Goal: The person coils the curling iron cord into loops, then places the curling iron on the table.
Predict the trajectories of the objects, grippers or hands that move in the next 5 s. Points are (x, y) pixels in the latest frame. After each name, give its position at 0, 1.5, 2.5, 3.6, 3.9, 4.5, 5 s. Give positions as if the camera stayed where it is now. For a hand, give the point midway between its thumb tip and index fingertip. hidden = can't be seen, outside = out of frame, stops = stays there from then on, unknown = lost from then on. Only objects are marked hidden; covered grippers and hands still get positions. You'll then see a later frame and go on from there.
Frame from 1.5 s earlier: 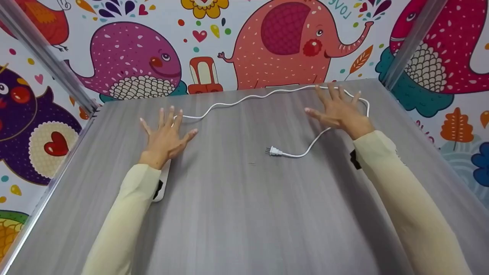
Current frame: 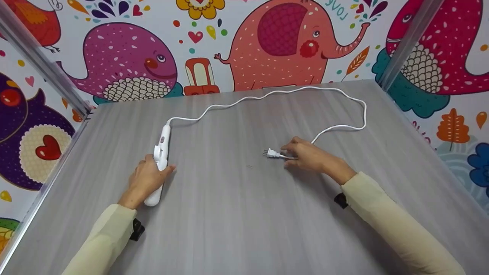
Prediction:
white curling iron with cord: (160, 162) (166, 159) (183, 169) (200, 170) (206, 167) (205, 155) (204, 149)
left hand: (163, 166) (162, 169) (183, 174) (202, 175) (208, 171) (210, 159) (208, 153)
right hand: (283, 161) (330, 157) (368, 149) (334, 131) (297, 142) (285, 154) (287, 148)

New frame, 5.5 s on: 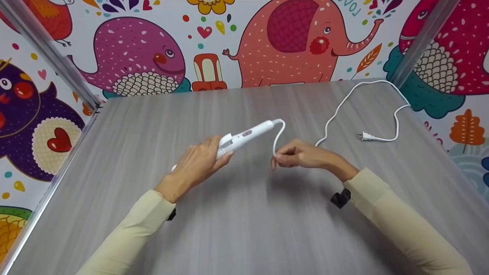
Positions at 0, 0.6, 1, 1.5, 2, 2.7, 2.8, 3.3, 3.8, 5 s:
white curling iron with cord: (224, 147) (231, 160) (229, 155) (224, 153) (232, 156) (232, 164) (232, 164) (229, 158) (229, 160) (234, 170)
left hand: (226, 152) (232, 165) (231, 161) (226, 157) (233, 163) (232, 171) (232, 171) (229, 166) (230, 167) (234, 177)
right hand: (275, 167) (273, 145) (266, 142) (278, 158) (278, 157) (275, 147) (275, 146) (273, 148) (273, 161) (270, 151)

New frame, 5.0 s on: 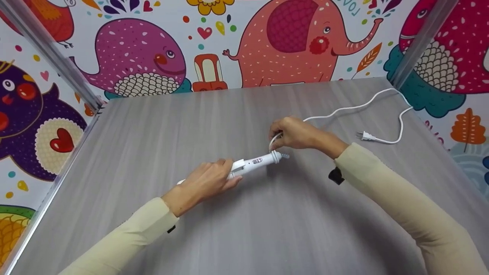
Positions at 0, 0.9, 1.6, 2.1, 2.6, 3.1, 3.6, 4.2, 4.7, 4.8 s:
white curling iron with cord: (235, 170) (225, 158) (223, 157) (229, 169) (231, 172) (225, 166) (222, 163) (229, 176) (234, 178) (234, 178)
left hand: (234, 177) (226, 166) (225, 166) (231, 178) (234, 179) (226, 172) (224, 170) (231, 184) (236, 185) (236, 185)
right hand: (270, 151) (272, 154) (274, 154) (275, 148) (265, 149) (263, 148) (269, 164) (273, 162) (266, 161) (267, 160)

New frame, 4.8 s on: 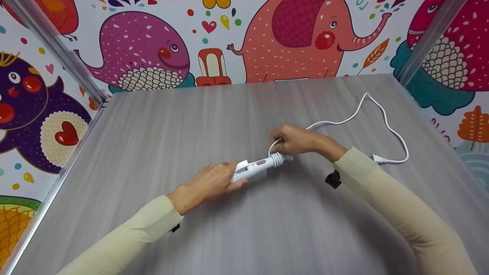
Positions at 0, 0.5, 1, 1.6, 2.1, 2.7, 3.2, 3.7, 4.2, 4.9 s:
white curling iron with cord: (237, 173) (232, 170) (231, 163) (238, 172) (242, 177) (235, 170) (231, 163) (232, 162) (239, 171) (238, 172)
left hand: (239, 180) (233, 177) (231, 170) (239, 179) (242, 184) (235, 175) (230, 170) (233, 171) (239, 178) (240, 179)
right hand: (271, 156) (271, 158) (273, 166) (282, 159) (275, 154) (269, 155) (270, 169) (276, 169) (279, 157) (262, 155)

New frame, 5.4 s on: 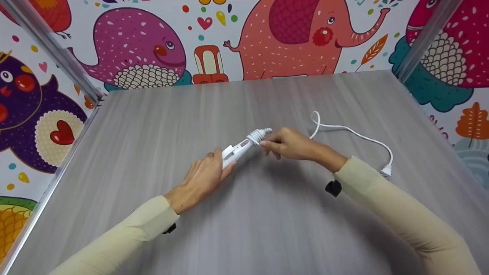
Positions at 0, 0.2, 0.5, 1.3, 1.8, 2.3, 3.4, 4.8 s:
white curling iron with cord: (225, 157) (226, 159) (226, 158) (238, 172) (240, 172) (229, 160) (235, 171) (221, 156)
left hand: (227, 166) (226, 167) (227, 166) (239, 178) (241, 178) (229, 168) (237, 180) (223, 162)
right hand: (264, 153) (266, 159) (266, 161) (268, 153) (263, 153) (264, 155) (274, 163) (260, 156)

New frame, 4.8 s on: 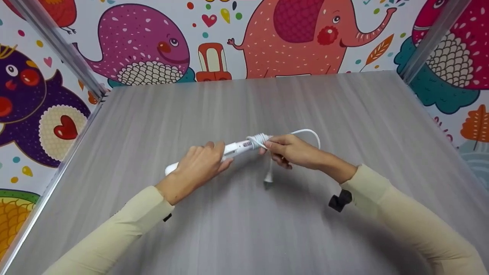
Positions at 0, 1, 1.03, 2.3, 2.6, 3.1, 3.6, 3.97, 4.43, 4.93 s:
white curling iron with cord: (223, 154) (237, 164) (237, 165) (232, 175) (232, 172) (227, 163) (230, 158) (227, 148) (231, 150) (237, 162)
left hand: (225, 160) (239, 171) (239, 172) (234, 181) (236, 178) (230, 169) (232, 164) (227, 157) (234, 159) (238, 170)
right hand: (263, 154) (272, 163) (272, 163) (266, 169) (271, 173) (267, 168) (261, 171) (268, 166) (266, 167) (272, 156)

